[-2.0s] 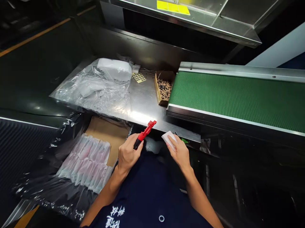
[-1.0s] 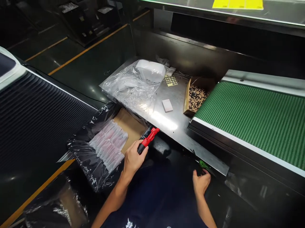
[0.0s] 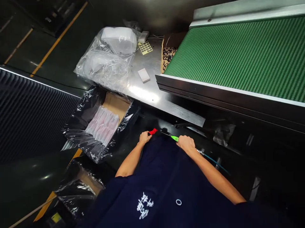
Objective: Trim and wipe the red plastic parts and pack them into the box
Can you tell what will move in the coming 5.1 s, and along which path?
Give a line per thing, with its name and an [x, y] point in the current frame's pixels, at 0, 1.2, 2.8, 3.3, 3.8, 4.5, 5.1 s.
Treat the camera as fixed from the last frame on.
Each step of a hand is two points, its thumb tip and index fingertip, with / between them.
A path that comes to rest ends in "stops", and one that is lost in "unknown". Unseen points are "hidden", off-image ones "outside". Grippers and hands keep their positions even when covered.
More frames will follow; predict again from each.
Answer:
red and black plastic part: [152, 132] [144, 128] [134, 110] [135, 109] [152, 126] [162, 131] [149, 137]
green-handled trimming knife: [173, 137] [182, 133] hidden [183, 124] stops
white foam sleeve: hidden hidden [94, 75] [102, 99] [128, 121] [153, 126] [151, 125]
left hand: [152, 133]/[150, 133] [142, 128]/[146, 131] [93, 81]/[95, 83] [93, 101]/[102, 104] [117, 123]/[117, 126] [143, 130]/[142, 131] [140, 126]/[142, 125]
right hand: [178, 143]/[179, 144] [185, 135]/[181, 128] [128, 110]/[131, 116] [129, 106]/[131, 108] [142, 127]/[145, 129] [152, 132]/[153, 132] [151, 143]/[149, 143]

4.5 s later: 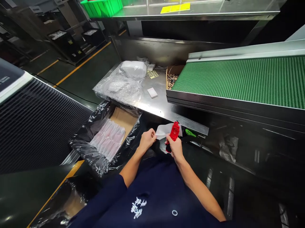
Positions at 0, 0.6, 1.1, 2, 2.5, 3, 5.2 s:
red and black plastic part: [173, 135] [162, 142] [166, 154] [172, 148] [168, 153] [160, 158] hidden
white foam sleeve: [165, 131] [162, 132] [165, 137] [172, 148] [169, 154] [167, 151] hidden
left hand: [156, 135]/[155, 136] [152, 133]/[154, 132] [159, 149]/[161, 149] [163, 157]/[162, 152] [165, 155]/[162, 155] [166, 147]/[166, 153] unknown
right hand: [165, 135]/[165, 137] [164, 147]/[161, 148] [165, 146]/[160, 147] [173, 153]/[176, 165] [173, 153]/[175, 165] [163, 161]/[167, 166] [150, 178]/[149, 176]

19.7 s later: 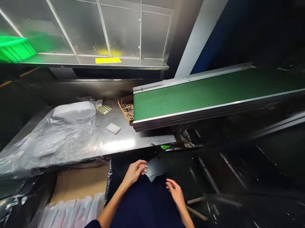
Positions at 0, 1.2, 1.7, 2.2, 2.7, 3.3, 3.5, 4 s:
right hand: [164, 178]/[163, 179] [159, 178]/[158, 178] [159, 182]/[158, 180] [161, 180]/[160, 179] [172, 173]/[172, 176] [171, 174]/[170, 174] [171, 175]/[170, 176] [170, 175]/[171, 179]

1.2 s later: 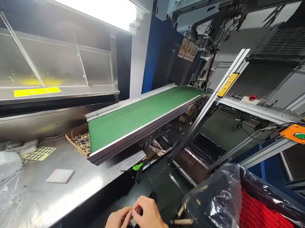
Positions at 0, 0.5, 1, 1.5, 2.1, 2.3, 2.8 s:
right hand: [135, 214]/[133, 214] [135, 219]/[134, 217] [136, 214]/[134, 215] [136, 200]/[135, 204] [133, 202]/[132, 203] [134, 203]/[132, 205] [133, 205]/[134, 208]

